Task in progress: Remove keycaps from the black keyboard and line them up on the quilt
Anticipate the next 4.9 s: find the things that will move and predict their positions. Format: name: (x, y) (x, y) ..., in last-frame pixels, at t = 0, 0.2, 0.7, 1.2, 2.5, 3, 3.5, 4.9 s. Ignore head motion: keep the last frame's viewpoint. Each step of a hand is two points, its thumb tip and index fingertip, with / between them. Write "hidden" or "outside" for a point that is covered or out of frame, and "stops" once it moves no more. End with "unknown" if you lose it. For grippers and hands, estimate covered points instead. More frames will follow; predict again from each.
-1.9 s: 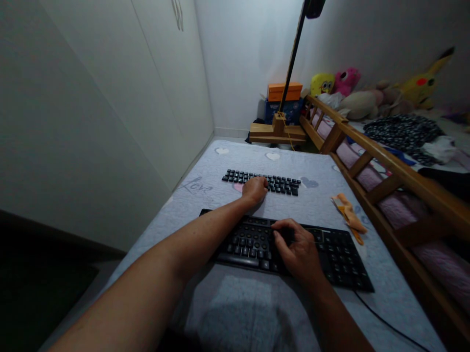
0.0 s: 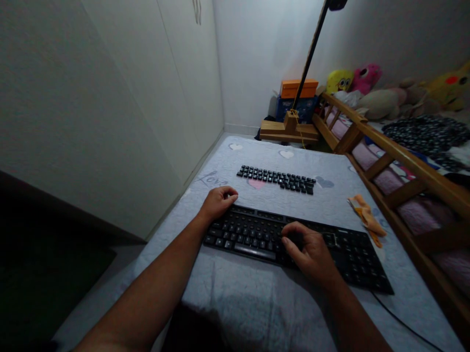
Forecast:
wire keycap puller: (307, 236) (303, 239) (298, 240) (296, 239) (295, 239) (293, 239) (292, 236) (292, 232)
right hand: (286, 239)/(283, 238) (283, 240)/(279, 239) (280, 242)/(276, 243) (279, 242)/(276, 241) (277, 242)/(274, 244) (277, 242)/(272, 243) (276, 240)/(272, 242) (274, 234)/(273, 237)

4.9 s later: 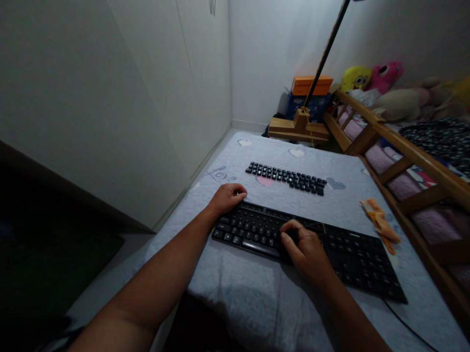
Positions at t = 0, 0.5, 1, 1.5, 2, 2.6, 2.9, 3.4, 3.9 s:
wire keycap puller: (302, 232) (299, 231) (299, 237) (300, 231) (299, 226) (297, 221) (297, 219) (296, 217) (296, 225)

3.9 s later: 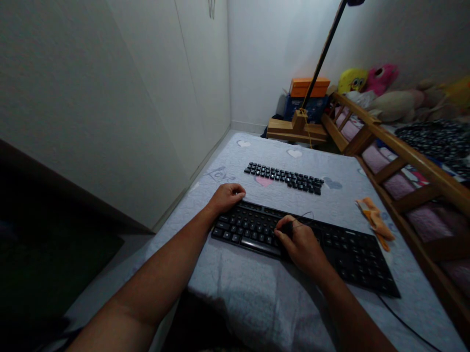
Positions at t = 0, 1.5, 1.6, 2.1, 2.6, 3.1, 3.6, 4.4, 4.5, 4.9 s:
wire keycap puller: (294, 223) (294, 211) (297, 212) (304, 221) (304, 226) (305, 223) (318, 224) stops
black keycap: hidden hidden hidden (271, 225) (277, 222) (278, 218) (279, 196) (284, 183) stops
left hand: (245, 195)/(245, 197) (244, 197)/(246, 197) (245, 196)/(246, 195) (266, 223)/(270, 212) (275, 227)/(277, 222) (275, 224)/(276, 219) (276, 199)/(279, 195) (280, 188)/(285, 184) (279, 188)/(284, 185) (279, 186)/(281, 183)
right hand: (278, 231)/(277, 230) (278, 223)/(279, 222) (280, 224)/(282, 222) (285, 222)/(285, 223) (284, 224)/(282, 224) (289, 222)/(286, 222) (298, 219)/(297, 220) stops

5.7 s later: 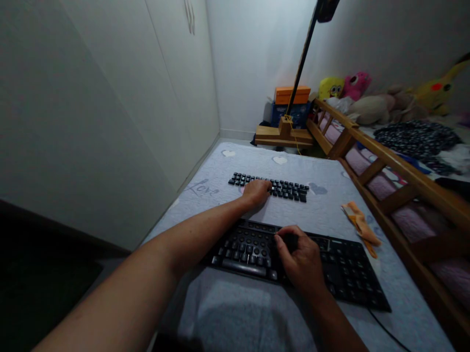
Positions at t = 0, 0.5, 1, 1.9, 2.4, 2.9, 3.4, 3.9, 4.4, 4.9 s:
wire keycap puller: (300, 239) (300, 239) (300, 239) (302, 238) (300, 241) (291, 243) (281, 253) (278, 253) (279, 249) (276, 259)
left hand: (268, 193)/(270, 190) (268, 193)/(270, 192) (267, 192)/(268, 193) (260, 193)/(262, 191) (227, 204)/(229, 201) (227, 209)/(227, 210) stops
right hand: (278, 236)/(278, 239) (278, 236)/(278, 239) (278, 236)/(277, 238) (280, 235)/(280, 238) (277, 240)/(276, 240) (270, 250)/(269, 249) (262, 255)/(262, 257) (261, 255)/(259, 256) (260, 252)/(260, 253) (257, 259)/(256, 257)

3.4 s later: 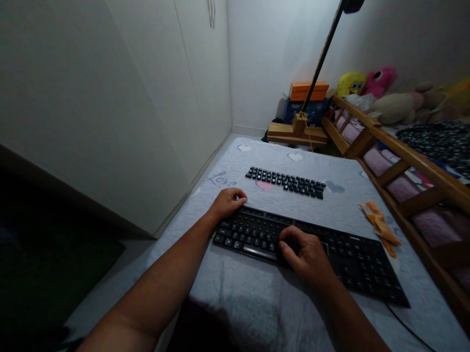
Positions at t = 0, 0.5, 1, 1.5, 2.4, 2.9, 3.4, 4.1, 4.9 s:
wire keycap puller: (301, 242) (298, 242) (298, 239) (297, 247) (298, 247) (295, 246) (294, 241) (292, 235) (290, 241)
right hand: (282, 244)/(281, 245) (280, 243)/(279, 244) (280, 240)/(279, 242) (277, 246)/(276, 245) (280, 246)/(277, 246) (277, 247)/(273, 247) (276, 241)/(275, 245) (274, 235)/(274, 239) (272, 242)/(271, 246)

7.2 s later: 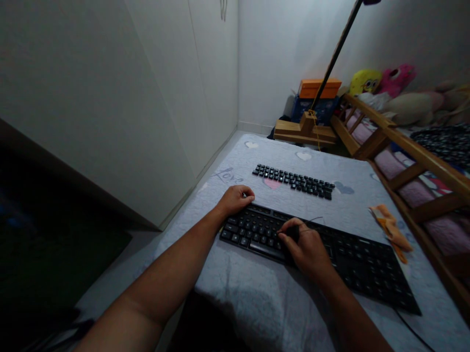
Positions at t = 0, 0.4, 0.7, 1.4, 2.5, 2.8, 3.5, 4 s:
wire keycap puller: (300, 227) (299, 223) (299, 222) (299, 222) (298, 231) (299, 224) (299, 220) (299, 236)

